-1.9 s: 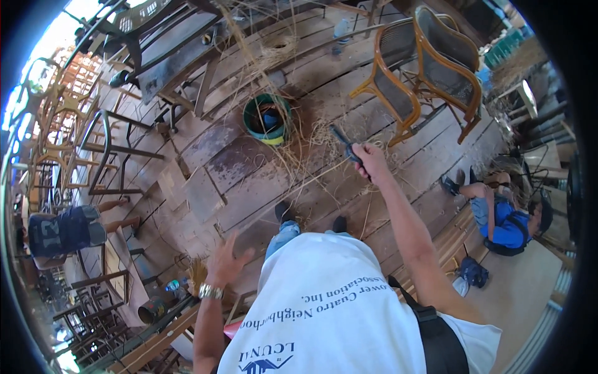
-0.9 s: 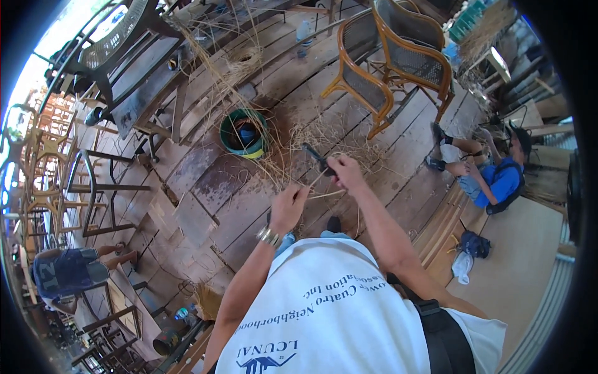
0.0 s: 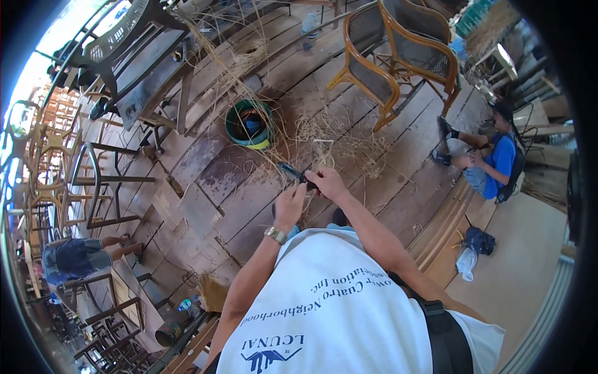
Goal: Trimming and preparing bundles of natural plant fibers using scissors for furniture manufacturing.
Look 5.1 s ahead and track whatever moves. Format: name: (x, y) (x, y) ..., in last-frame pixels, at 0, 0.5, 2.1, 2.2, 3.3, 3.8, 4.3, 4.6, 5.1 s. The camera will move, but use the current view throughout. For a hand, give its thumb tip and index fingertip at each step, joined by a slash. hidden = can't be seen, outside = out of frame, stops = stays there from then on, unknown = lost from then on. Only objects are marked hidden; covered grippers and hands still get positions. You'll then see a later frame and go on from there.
black two-handled shaving tool: (305, 180) (343, 152) (351, 169) (350, 168) (482, 165) (372, 150) (338, 192) (322, 168) (308, 144)
long thin rattan strip: (307, 184) (317, 188) (351, 166) (355, 167) (206, 239) (299, 174) (322, 152) (316, 134) (295, 178)
left hand: (302, 189)/(300, 197) (257, 236)/(246, 229) (345, 180)/(347, 186) (346, 182)/(348, 189) (137, 275)/(138, 280) (276, 174)/(271, 172) (298, 119)/(289, 116) (304, 109)/(288, 98) (286, 210)/(290, 214)
right hand: (315, 168)/(319, 176) (345, 146)/(349, 157) (362, 162)/(363, 168) (360, 164)/(361, 168) (485, 148)/(480, 155) (379, 142)/(381, 149) (344, 185)/(351, 185) (327, 165)/(330, 172) (312, 138)/(313, 146)

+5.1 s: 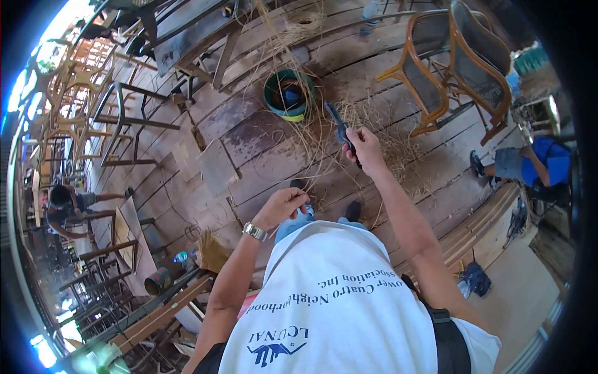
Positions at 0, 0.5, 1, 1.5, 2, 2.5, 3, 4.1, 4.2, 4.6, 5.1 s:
black two-handled shaving tool: (344, 135) (327, 175) (323, 177) (317, 173) (318, 180) (410, 148) (327, 174) (338, 177) (337, 176) (408, 158) (346, 174)
long thin rattan strip: (322, 166) (293, 157) (334, 155) (327, 168) (326, 177) (329, 199) (341, 166) (343, 177) (344, 175) (337, 191) (353, 174)
left hand: (306, 196)/(308, 201) (290, 123)/(295, 123) (335, 134)/(337, 138) (323, 186)/(321, 195) (324, 184)/(316, 196) (234, 257)/(226, 255) (334, 184)/(333, 193) (339, 186)/(330, 190) (337, 187)/(329, 191) (251, 232)/(244, 232) (345, 185)/(340, 195)
right hand: (349, 130)/(349, 138) (335, 166)/(336, 171) (326, 175)/(328, 178) (324, 175)/(328, 181) (326, 177)/(330, 187) (413, 139)/(412, 149) (334, 171)/(338, 180) (344, 174)/(346, 183) (349, 172)/(351, 180) (414, 155)/(413, 165) (351, 173)/(352, 183)

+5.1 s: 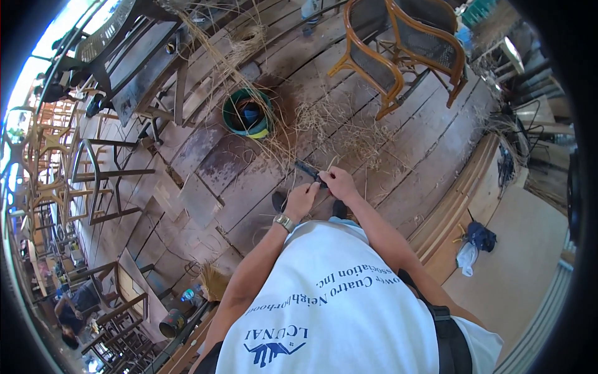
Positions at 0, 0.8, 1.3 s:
black two-handled shaving tool: (317, 176) (395, 157) (343, 167)
long thin rattan strip: (323, 174) (343, 165) (357, 160)
left hand: (318, 187)/(316, 197) (243, 202)/(247, 207) (350, 179)/(347, 187)
right hand: (321, 173)/(325, 183) (404, 151)/(404, 155) (351, 169)/(352, 172)

